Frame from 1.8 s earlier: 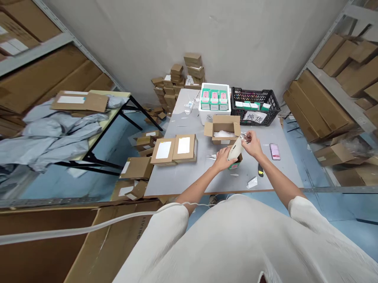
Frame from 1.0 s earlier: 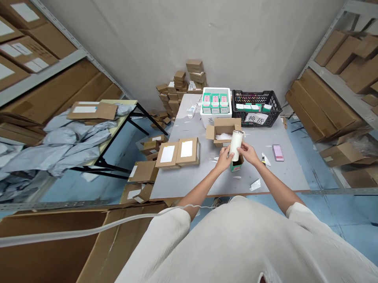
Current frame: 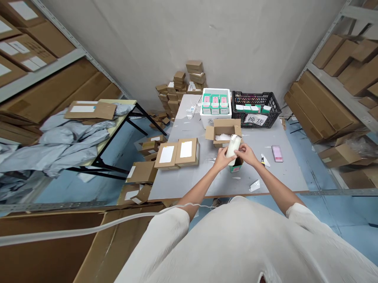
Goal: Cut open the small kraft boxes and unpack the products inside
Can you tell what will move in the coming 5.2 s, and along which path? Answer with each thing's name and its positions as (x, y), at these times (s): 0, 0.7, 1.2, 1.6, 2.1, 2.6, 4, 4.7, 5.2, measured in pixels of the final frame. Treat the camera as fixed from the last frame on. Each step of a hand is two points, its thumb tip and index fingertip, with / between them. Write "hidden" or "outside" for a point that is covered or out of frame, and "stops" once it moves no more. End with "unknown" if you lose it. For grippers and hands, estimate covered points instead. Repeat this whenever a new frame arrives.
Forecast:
cream cylindrical bottle: (233, 148) (231, 146) (233, 147) (232, 147) (234, 151) (240, 149) (240, 159) (237, 163) (234, 161)
left hand: (237, 156)/(231, 147) (233, 150)/(230, 145) (231, 144)/(229, 146) (235, 151)/(229, 144) (235, 159)/(231, 147) (236, 158)/(236, 148) (232, 162)/(229, 158) (234, 165)/(231, 163) (229, 162)/(227, 161)
right hand: (234, 151)/(239, 149) (234, 152)/(236, 146) (235, 148)/(237, 146) (234, 152)/(236, 144) (234, 156)/(234, 140) (241, 154)/(241, 140) (238, 165)/(238, 154) (234, 167)/(239, 160) (235, 164)/(236, 160)

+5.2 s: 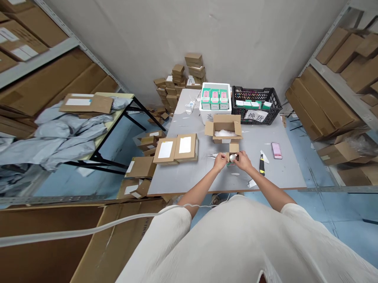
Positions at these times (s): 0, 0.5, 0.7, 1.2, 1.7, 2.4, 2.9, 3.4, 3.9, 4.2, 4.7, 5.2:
green and white product box: (233, 160) (232, 159) (232, 158) (232, 159) (232, 159) (232, 158) (237, 157) (253, 138) (262, 112) (255, 98) (249, 97) (242, 99)
left hand: (228, 158)/(226, 158) (228, 154)/(225, 153) (230, 157)/(227, 151) (228, 158)/(229, 153) (228, 159)/(230, 154) (227, 161)/(230, 156) (233, 159)/(236, 153) (247, 148)/(249, 137) (253, 133)/(254, 124) (249, 130)/(249, 121) (243, 129)/(244, 122) (241, 129)/(243, 125)
right hand: (234, 161)/(235, 157) (239, 153)/(240, 151) (237, 155)/(237, 151) (238, 156)/(236, 153) (237, 159)/(235, 154) (235, 163)/(234, 158) (242, 162)/(242, 158) (256, 144)/(257, 139) (263, 120)/(264, 115) (255, 107)/(256, 102) (250, 105)/(249, 100) (242, 105)/(242, 100)

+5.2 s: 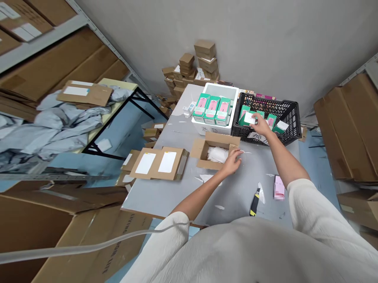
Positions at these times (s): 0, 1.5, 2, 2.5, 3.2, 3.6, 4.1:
open kraft box with bubble wrap: (216, 153) (220, 151) (225, 159) (225, 162) (195, 146) (142, 146) (131, 167)
left hand: (239, 159)/(244, 153) (205, 167)/(200, 157) (204, 175)/(204, 167) (209, 181)/(205, 171) (164, 186)/(155, 172) (94, 195)/(75, 185) (80, 200)/(63, 192)
right hand: (249, 125)/(251, 118) (235, 174)/(239, 158) (230, 181)/(233, 171) (234, 186)/(238, 177) (196, 181)/(206, 164) (122, 177)/(137, 157) (92, 182)/(112, 158)

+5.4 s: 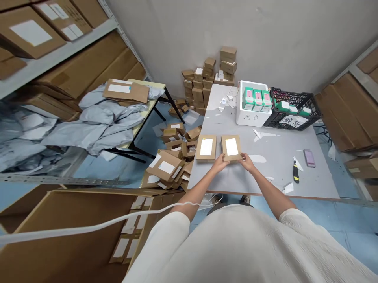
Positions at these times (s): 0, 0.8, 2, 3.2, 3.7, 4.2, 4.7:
taped kraft box with white label: (232, 148) (265, 155) (264, 156) (269, 164) (270, 157) (269, 160) (270, 156)
left hand: (229, 162)/(226, 153) (261, 168)/(259, 160) (262, 172)/(260, 167) (262, 160)/(256, 151) (260, 155)/(253, 150) stops
right hand: (238, 159)/(239, 153) (270, 165)/(271, 160) (264, 156)/(263, 147) (277, 160)/(281, 153) (283, 155)/(283, 153) (280, 160)/(280, 154) (281, 160)/(283, 151)

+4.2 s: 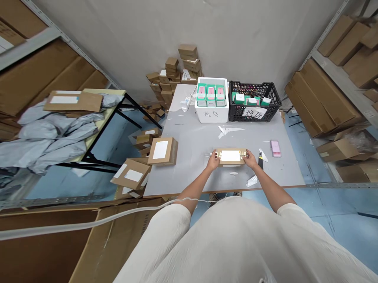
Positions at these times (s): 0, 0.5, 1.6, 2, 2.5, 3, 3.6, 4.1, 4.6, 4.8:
taped kraft box with white label: (231, 157) (231, 153) (235, 150) (234, 153) (227, 149) (215, 150) (214, 149) (227, 151) (217, 154) (215, 155)
right hand: (242, 156)/(245, 149) (242, 156)/(246, 146) (247, 149)/(250, 146) (245, 155)/(246, 153) (240, 149)/(239, 147) (219, 154)/(221, 149) (220, 153)/(223, 144) (233, 155)/(237, 146) (221, 161)/(222, 158) (223, 162)/(224, 159)

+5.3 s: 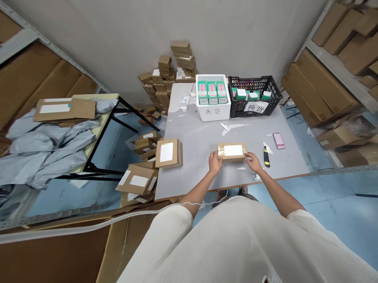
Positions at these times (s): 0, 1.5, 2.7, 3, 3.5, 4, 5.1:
black and yellow utility knife: (266, 156) (255, 147) (232, 147) (232, 147) (238, 147) (257, 146) (256, 151)
left hand: (221, 157)/(220, 150) (230, 163)/(234, 155) (226, 165)/(228, 155) (226, 165)/(229, 154) (225, 165)/(228, 154) (225, 164)/(228, 154) (233, 158)/(236, 152)
right hand: (246, 158)/(244, 154) (257, 150)/(254, 150) (232, 149)/(232, 149) (231, 149)/(231, 150) (237, 149)/(239, 150) (255, 148)/(256, 151) (257, 151)/(254, 153)

